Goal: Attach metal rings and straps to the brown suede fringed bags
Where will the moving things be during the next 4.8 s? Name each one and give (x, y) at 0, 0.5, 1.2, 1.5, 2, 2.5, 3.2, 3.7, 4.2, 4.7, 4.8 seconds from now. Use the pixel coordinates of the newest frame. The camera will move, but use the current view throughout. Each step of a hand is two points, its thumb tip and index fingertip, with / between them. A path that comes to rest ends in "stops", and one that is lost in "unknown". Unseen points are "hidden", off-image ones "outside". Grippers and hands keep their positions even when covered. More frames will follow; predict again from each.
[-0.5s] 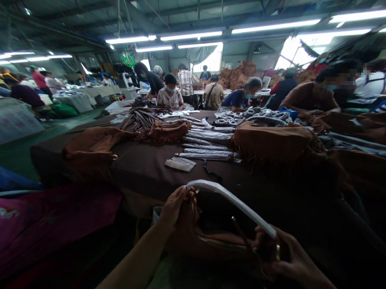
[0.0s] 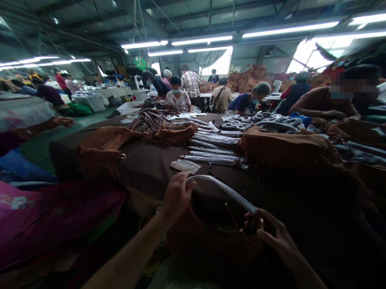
brown suede fringed bag: (208, 245) (216, 246) (213, 245) (213, 245) (213, 242) (213, 242) (212, 243) (212, 243) (212, 242) (210, 236) (211, 237)
white-wrapped bag strap: (222, 186) (207, 179) (200, 186) (196, 187) (196, 187) (196, 187) (196, 188) (197, 189) (197, 188) (198, 181) (199, 180)
left hand: (197, 184)/(196, 175) (262, 216)/(247, 214) (262, 224)/(249, 216) (259, 214)/(249, 215) (255, 213)/(246, 212) (257, 207)/(248, 213) (251, 212)/(248, 216) (254, 213)/(250, 217) (256, 212)/(248, 216) (263, 202)/(248, 204) (262, 206)/(248, 205)
right hand: (257, 229)/(251, 210) (256, 235)/(254, 212) (250, 220)/(248, 209) (248, 220)/(247, 213) (249, 216)/(247, 210) (247, 218)/(246, 210) stops

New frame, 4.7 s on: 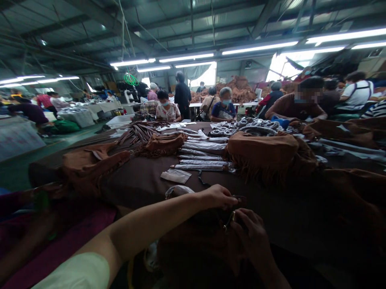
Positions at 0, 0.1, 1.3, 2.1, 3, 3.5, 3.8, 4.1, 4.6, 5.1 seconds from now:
brown suede fringed bag: (199, 245) (199, 245) (196, 242) (194, 243) (195, 247) (195, 252) (195, 250) (196, 255) (196, 253) (196, 245)
white-wrapped bag strap: (186, 189) (186, 189) (179, 186) (180, 185) (180, 184) (178, 189) (180, 189) (181, 195) (181, 193) (182, 182)
left hand: (244, 203)/(233, 207) (244, 207)/(233, 207) (238, 212)/(228, 212) (228, 215)/(223, 213) (220, 224)/(217, 222) (225, 236)/(217, 236) (230, 228)/(221, 230) (228, 230)/(220, 235) (229, 233)/(221, 235) unknown
right hand: (234, 222)/(233, 214) (235, 222)/(234, 214) (232, 225)/(232, 216) (227, 227)/(226, 218) (227, 233)/(224, 224) (227, 236)/(225, 223) (226, 232)/(224, 226) (227, 231)/(226, 225) (230, 230)/(228, 223) (232, 226)/(232, 216)

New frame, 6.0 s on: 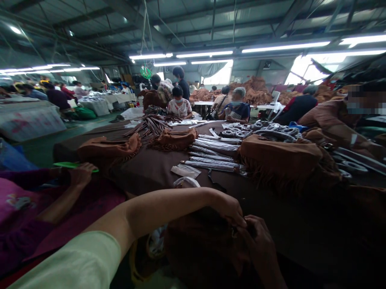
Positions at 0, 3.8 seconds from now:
brown suede fringed bag: (205, 242) (187, 101)
left hand: (250, 234)/(236, 226) (160, 92)/(159, 93)
right hand: (240, 226)/(244, 222) (229, 182)/(227, 183)

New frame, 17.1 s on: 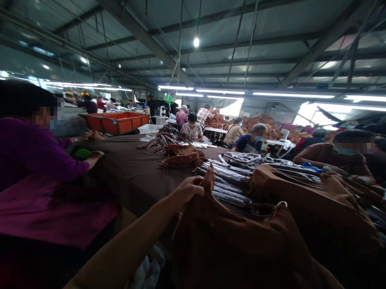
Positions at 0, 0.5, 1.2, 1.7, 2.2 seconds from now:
brown suede fringed bag: (241, 245) outside outside (220, 287) (221, 281)
left hand: (204, 195)/(209, 188) (202, 279)/(196, 258) (208, 265)/(202, 247) (209, 238)/(209, 237) (216, 233)/(215, 239)

